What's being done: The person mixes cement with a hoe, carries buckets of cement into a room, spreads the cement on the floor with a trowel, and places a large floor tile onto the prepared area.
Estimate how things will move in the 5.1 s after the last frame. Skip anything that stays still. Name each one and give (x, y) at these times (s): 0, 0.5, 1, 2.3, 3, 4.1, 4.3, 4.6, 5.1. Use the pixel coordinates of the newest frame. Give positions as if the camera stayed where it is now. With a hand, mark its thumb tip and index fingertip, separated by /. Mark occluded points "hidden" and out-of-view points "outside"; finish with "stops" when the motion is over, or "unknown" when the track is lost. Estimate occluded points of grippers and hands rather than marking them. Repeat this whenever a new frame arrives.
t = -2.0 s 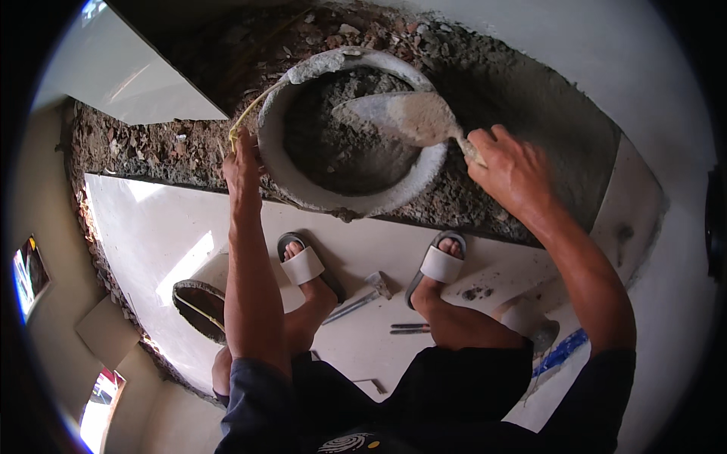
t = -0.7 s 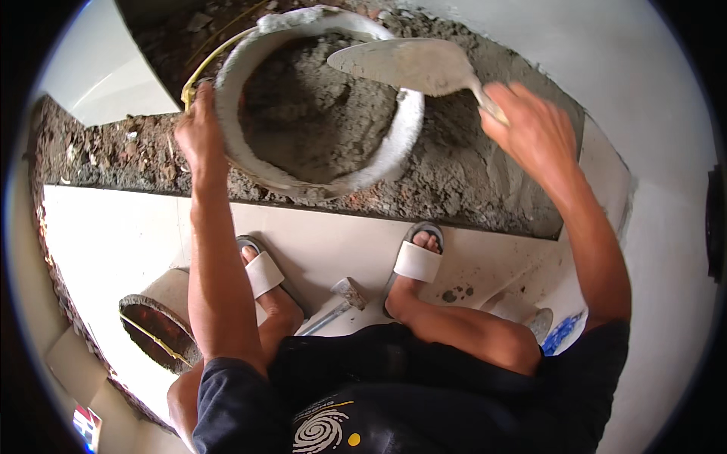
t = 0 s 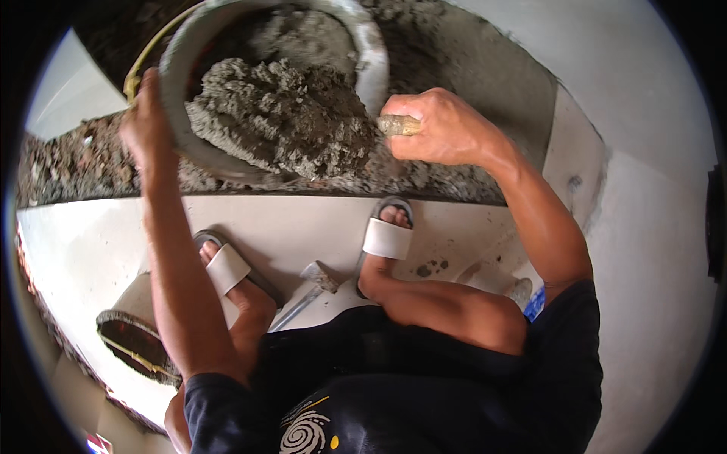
white cement bucket with yellow handle: (273, 82) (244, 85) (217, 85) (202, 90) (299, 72) (253, 96) (250, 102) stops
metal trowel with wooden handle: (301, 119) (498, 148) (471, 175) (468, 185) (339, 43) (448, 116) (427, 97) (434, 30) (443, 24)
left hand: (153, 71)/(154, 89) (134, 81)/(139, 99) (123, 84)/(133, 96) (115, 94)/(124, 98) (192, 51)/(198, 74) (135, 98)/(143, 108) (134, 102)/(140, 108) (133, 105)/(142, 113) (131, 107)/(139, 113)
right hand: (400, 145)/(393, 120) (498, 202)/(509, 191) (466, 212)/(470, 213) (466, 211)/(456, 219) (382, 81)/(386, 77) (478, 153)/(491, 150) (466, 118)/(482, 116) (460, 56)/(472, 66) (471, 44)/(480, 56)

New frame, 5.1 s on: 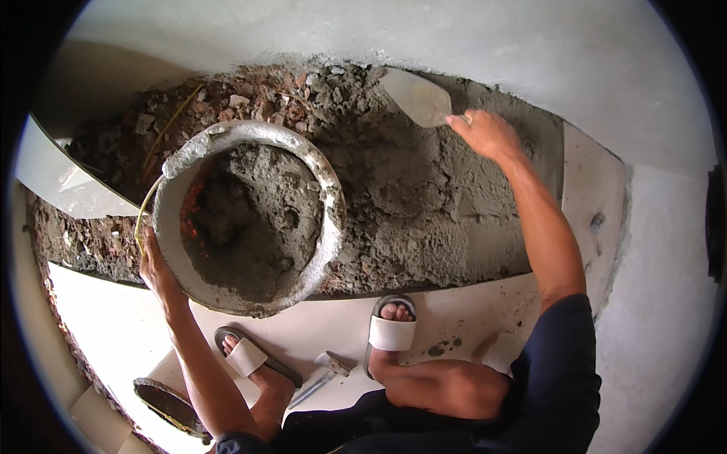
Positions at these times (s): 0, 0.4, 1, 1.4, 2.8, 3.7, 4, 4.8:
white cement bucket with yellow handle: (248, 218) (250, 215) (243, 202) (243, 200) (209, 203) (201, 204) stops
metal trowel with wooden handle: (421, 100) (432, 174) (422, 273) (449, 249) (476, 220) (534, 256) (533, 262) (544, 267)
left hand: (144, 232)/(154, 230) (145, 229)/(155, 226) (143, 217)/(152, 216) (142, 216)/(151, 213) (134, 221)/(140, 214) (130, 220)/(137, 214) (138, 223)/(128, 206) (129, 220)/(132, 215)
right hand: (454, 116)/(468, 125) (465, 194)/(478, 210) (450, 297)/(458, 295) (474, 283)/(487, 275) (475, 262)/(480, 263) (528, 275)/(524, 281) (531, 279)/(524, 287) (545, 282)/(543, 293)

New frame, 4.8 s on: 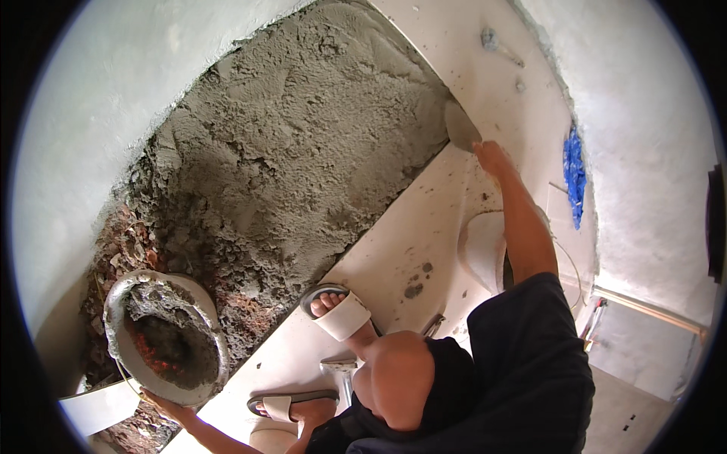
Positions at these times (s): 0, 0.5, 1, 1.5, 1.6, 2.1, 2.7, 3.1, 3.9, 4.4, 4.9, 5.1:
white cement bucket with yellow handle: (166, 338) (165, 335) (165, 337) (164, 336) (164, 336) (163, 335) (162, 337) (170, 342) (183, 360) hidden hidden hidden
metal trowel with wooden handle: (461, 127) (467, 138) (470, 136) (445, 126) (445, 124) (456, 128) (417, 97) (386, 60) (349, 26) (352, 56) (281, 86) (341, 79)
right hand: (474, 141)/(484, 151) (480, 147)/(488, 160) (485, 145)/(491, 161) (451, 138)/(443, 145) (448, 138)/(440, 144) (458, 142)/(449, 146) (401, 110)/(397, 112) (375, 85)/(379, 89) (353, 40)/(359, 47) (363, 71)/(373, 78) (301, 103)/(314, 102) (358, 100)/(366, 107)

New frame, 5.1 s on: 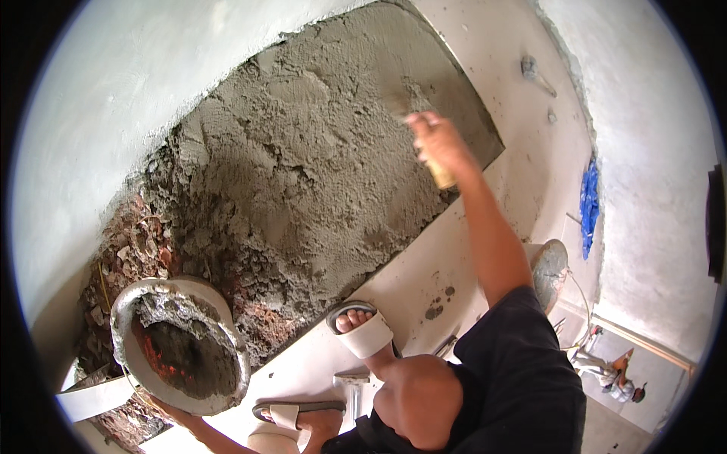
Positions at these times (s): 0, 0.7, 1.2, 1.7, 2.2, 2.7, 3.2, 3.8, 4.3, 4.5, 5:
white cement bucket with yellow handle: hidden hidden (176, 318) (185, 328) (188, 320) (183, 309) (184, 312) (193, 319) (197, 325) (195, 329) (194, 334)
metal trowel with wooden handle: (392, 93) (360, 247) (404, 198) (204, 249) (232, 334) (355, 233) (349, 244) (308, 207) (287, 160) (278, 86) (303, 70)
right hand: (410, 118)/(413, 125) (395, 279)/(407, 272) (435, 232)/(445, 227) (275, 260)/(284, 232) (275, 333)/(282, 304) (406, 264)/(411, 244) (385, 229)/(397, 209) (340, 188)/(355, 170) (324, 149)/(342, 134) (313, 97)/(333, 93) (333, 84)/(351, 81)

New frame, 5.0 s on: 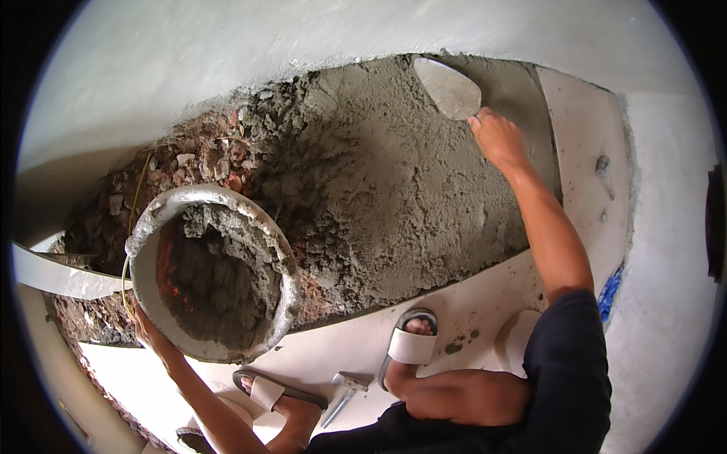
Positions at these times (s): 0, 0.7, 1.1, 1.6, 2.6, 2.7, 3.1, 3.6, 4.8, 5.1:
white cement bucket with yellow handle: (212, 274) (198, 286) (192, 288) (190, 291) (184, 299) (184, 300) (182, 300) (210, 280) (230, 257) (220, 286)
metal trowel with wooden handle: (451, 90) (452, 97) (495, 92) (528, 95) (523, 84) (529, 85) (544, 94) (451, 86) (339, 215) (251, 260)
left hand: (134, 308)/(132, 295) (130, 314)/(133, 305) (130, 319)/(132, 310) (131, 320)/(133, 312) (128, 322)/(129, 315) (128, 321)/(129, 314) (127, 317)/(127, 310) (134, 315)/(132, 304) (136, 287)/(150, 284) (138, 296)/(164, 302)
right hand: (473, 115)/(483, 119) (477, 127)/(487, 127) (512, 113)/(518, 115) (537, 122)/(546, 128) (546, 116)/(547, 109) (552, 119)/(553, 114) (537, 117)/(544, 121) (432, 124)/(442, 130) (431, 261)/(456, 242) (293, 271)/(318, 255)

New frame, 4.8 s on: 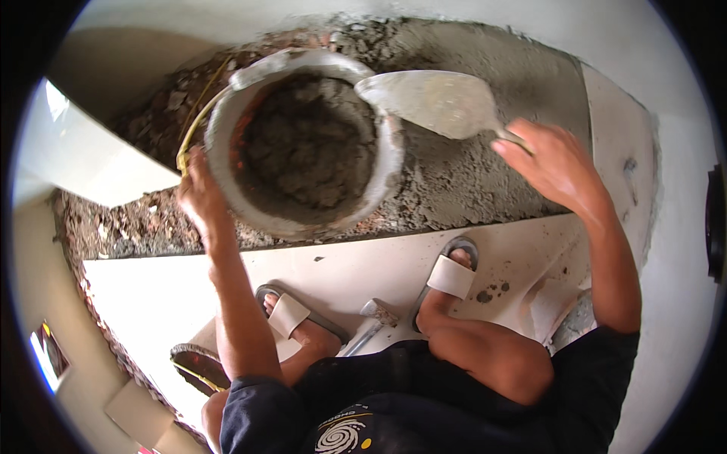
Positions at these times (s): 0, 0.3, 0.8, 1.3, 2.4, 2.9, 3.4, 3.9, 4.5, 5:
white cement bucket with yellow handle: (304, 144) (308, 145) (292, 144) (273, 146) (253, 150) (245, 151) (251, 149) (254, 150) (249, 159) (258, 157)
metal trowel with wooden handle: (436, 103) (336, 138) (361, 191) (570, 190) (569, 195) (544, 197) (472, 202) (503, 203) (601, 222) (586, 212)
left hand: (194, 152)/(206, 160) (208, 141)/(230, 161) (194, 152)/(187, 152) (181, 156)/(182, 157) (172, 159)/(176, 165) (168, 160)/(172, 164) (173, 157)/(177, 165) (171, 160)/(176, 165) (165, 171)/(166, 168) (171, 171)/(168, 168)
right hand: (508, 147)/(522, 145) (378, 151)/(401, 145) (441, 227)/(441, 217) (576, 233)/(582, 233) (566, 217)/(560, 225) (547, 224)/(536, 234) (482, 242)/(478, 243) (510, 253)/(508, 252) (611, 247)/(610, 248) (600, 228)/(600, 229)

